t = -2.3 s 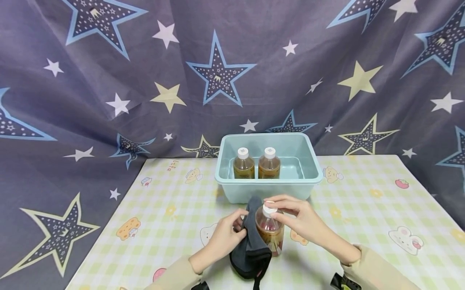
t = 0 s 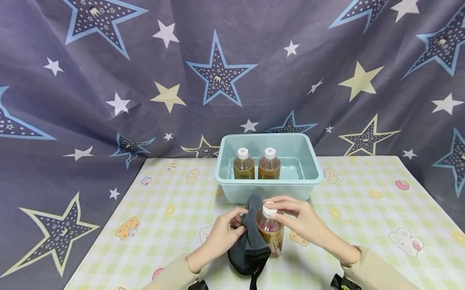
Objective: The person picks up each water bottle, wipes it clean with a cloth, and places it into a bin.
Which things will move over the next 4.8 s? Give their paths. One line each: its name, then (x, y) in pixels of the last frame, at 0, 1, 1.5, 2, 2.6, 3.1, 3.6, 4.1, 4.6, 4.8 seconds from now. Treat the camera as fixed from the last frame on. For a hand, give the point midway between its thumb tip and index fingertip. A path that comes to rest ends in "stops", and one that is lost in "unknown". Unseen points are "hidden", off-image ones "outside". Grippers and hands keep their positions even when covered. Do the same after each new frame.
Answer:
dark gray cloth: (250, 238) (248, 247) (247, 251) (247, 249) (240, 245) (239, 244) (240, 244) (243, 242) (247, 237) (248, 236)
left hand: (241, 219) (241, 225) (242, 227) (243, 227) (233, 225) (233, 224) (234, 224) (236, 222) (240, 218) (242, 217)

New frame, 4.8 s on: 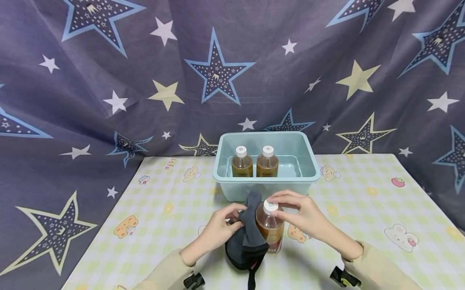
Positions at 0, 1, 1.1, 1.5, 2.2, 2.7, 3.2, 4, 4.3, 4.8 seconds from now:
dark gray cloth: (247, 234) (250, 239) (250, 239) (248, 245) (247, 246) (249, 235) (249, 233) (247, 242) (246, 245) (246, 249)
left hand: (241, 215) (241, 220) (241, 220) (243, 223) (243, 223) (242, 216) (243, 215) (242, 222) (242, 225) (243, 228)

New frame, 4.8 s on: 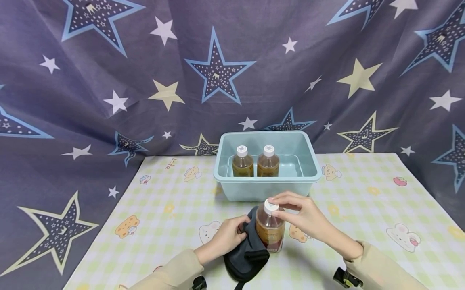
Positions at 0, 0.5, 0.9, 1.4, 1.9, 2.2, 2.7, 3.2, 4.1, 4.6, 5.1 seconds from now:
amber drink bottle with white cap: (270, 226) (271, 226) (271, 226) (271, 226) (270, 226) (271, 225) (279, 215) (290, 187) (301, 137) (299, 146) (296, 156)
dark gray cloth: (246, 249) (249, 240) (250, 234) (249, 238) (244, 248) (243, 248) (235, 249) (231, 252) (226, 253) stops
left hand: (243, 228) (243, 219) (243, 216) (243, 221) (242, 227) (240, 227) (234, 230) (230, 233) (226, 234) stops

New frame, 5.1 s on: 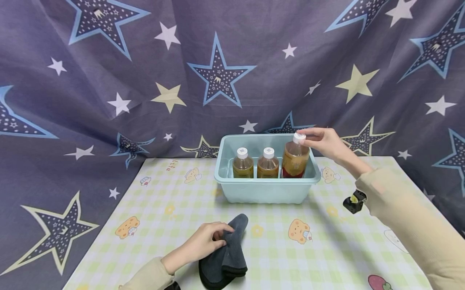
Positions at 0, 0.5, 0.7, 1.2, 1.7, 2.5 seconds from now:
right hand: (291, 137) (289, 147) (288, 149) (288, 153) (288, 153) (301, 153)

